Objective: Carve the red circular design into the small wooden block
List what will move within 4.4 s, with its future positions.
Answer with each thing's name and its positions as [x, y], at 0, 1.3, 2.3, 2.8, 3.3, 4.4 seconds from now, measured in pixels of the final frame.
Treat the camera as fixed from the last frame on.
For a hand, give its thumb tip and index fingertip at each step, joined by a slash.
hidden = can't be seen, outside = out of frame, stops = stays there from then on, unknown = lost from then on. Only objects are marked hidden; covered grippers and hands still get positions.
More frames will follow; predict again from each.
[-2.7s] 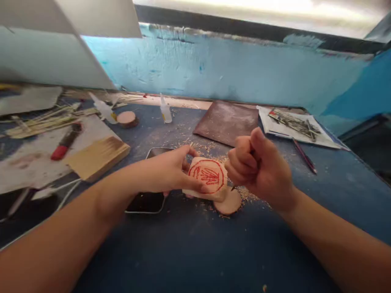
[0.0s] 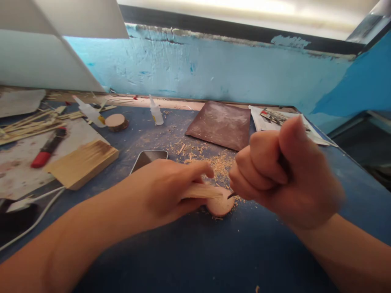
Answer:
small wooden block with red circular design: [200, 191] hidden [212, 191] [214, 202] hidden [215, 208]
small carving chisel: [233, 195] [241, 205] [255, 153] [244, 195] [244, 185] [247, 192]
right hand: [276, 95]/[298, 180] [249, 125]/[296, 190] [251, 106]/[260, 165] [264, 158]/[274, 167] [266, 176]/[277, 179] [265, 181]/[283, 182]

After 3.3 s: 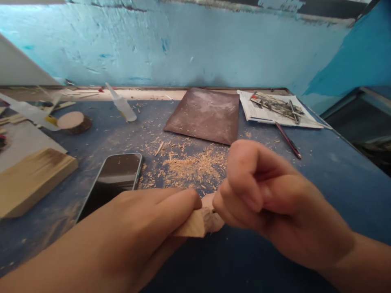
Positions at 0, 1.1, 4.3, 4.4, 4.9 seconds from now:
small carving chisel: [214, 211] [223, 214] [227, 206] stops
right hand: [249, 193]/[265, 197] [250, 193]/[274, 199] [240, 177]/[263, 184] [242, 174]/[262, 183] [238, 180]/[260, 186]

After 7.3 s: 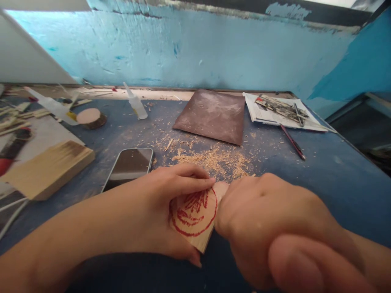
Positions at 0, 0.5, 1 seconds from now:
small wooden block with red circular design: [194, 212] [199, 182] [193, 191]
small carving chisel: hidden [233, 183] [223, 198]
left hand: [198, 264]/[218, 194] [211, 211]/[212, 176] [206, 207]/[206, 182]

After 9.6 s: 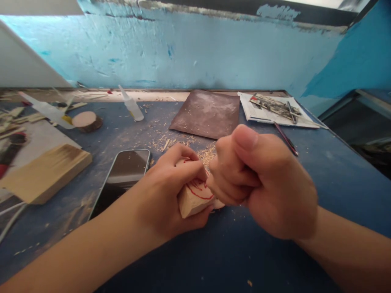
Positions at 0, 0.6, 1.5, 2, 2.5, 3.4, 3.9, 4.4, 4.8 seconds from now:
small wooden block with red circular design: [195, 196] [196, 197] [196, 195] [198, 195] [197, 194] [193, 186] [192, 189] stops
small carving chisel: hidden hidden [219, 191] [220, 190] [219, 186] [225, 190] [218, 191] [211, 193] [220, 192]
left hand: [203, 200]/[206, 193] [202, 201]/[205, 193] [208, 202]/[204, 190] [209, 201]/[205, 190] [206, 201]/[205, 189] [192, 206]/[212, 175] [196, 207]/[206, 193] [198, 212]/[213, 177] [196, 214]/[211, 173]
right hand: [224, 128]/[276, 194] [222, 134]/[270, 187] [221, 125]/[280, 194] [229, 120]/[273, 182] [222, 110]/[271, 170] [245, 115]/[264, 167] [212, 145]/[236, 188] [214, 124]/[240, 168] [239, 121]/[263, 167]

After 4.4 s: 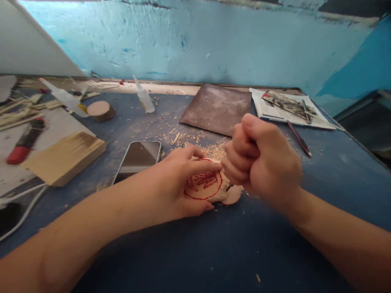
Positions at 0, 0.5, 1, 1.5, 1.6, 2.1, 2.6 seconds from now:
right hand: [238, 117]/[259, 164] [261, 116]/[282, 165] [225, 169]/[251, 208] [226, 144]/[247, 183] [245, 123]/[264, 157] [262, 114]/[273, 164] [240, 116]/[256, 164]

